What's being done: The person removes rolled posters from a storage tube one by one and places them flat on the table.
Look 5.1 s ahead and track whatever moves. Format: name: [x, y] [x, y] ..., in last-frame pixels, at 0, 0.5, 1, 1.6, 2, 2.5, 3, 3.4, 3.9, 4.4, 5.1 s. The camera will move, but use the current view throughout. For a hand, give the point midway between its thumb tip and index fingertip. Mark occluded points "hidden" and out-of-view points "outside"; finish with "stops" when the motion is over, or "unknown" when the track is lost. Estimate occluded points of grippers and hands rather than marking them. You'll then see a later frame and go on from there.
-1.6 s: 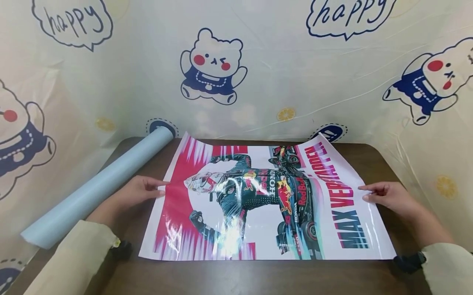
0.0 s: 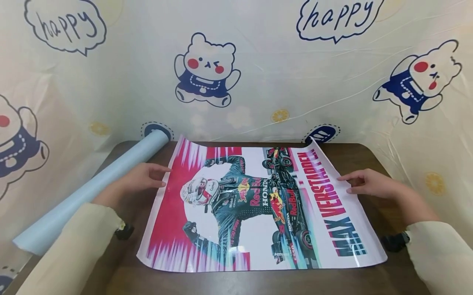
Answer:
Max Verstappen racing poster: [255, 198] [255, 198] [254, 196] [257, 195] [256, 198] [255, 203] [256, 205] [256, 207] [261, 206] [260, 207] [257, 202]
right hand: [335, 187] [336, 181] [342, 181] [352, 183] [350, 181] [343, 180] [343, 182] [344, 182] [347, 180] [348, 184] [343, 177]

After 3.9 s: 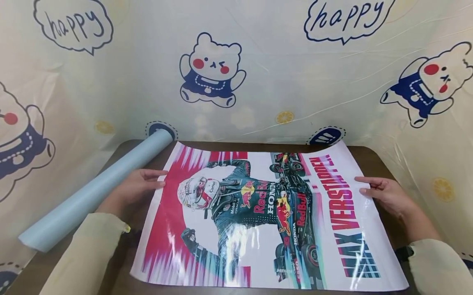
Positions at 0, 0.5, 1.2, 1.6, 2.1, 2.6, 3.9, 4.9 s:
Max Verstappen racing poster: [264, 207] [263, 208] [260, 204] [262, 196] [259, 194] [258, 193] stops
left hand: [161, 178] [162, 180] [160, 179] [164, 170] [158, 175] [160, 195] [153, 198] [155, 200]
right hand: [351, 183] [352, 187] [347, 180] [346, 170] [345, 181] [348, 196] [355, 196] [354, 204]

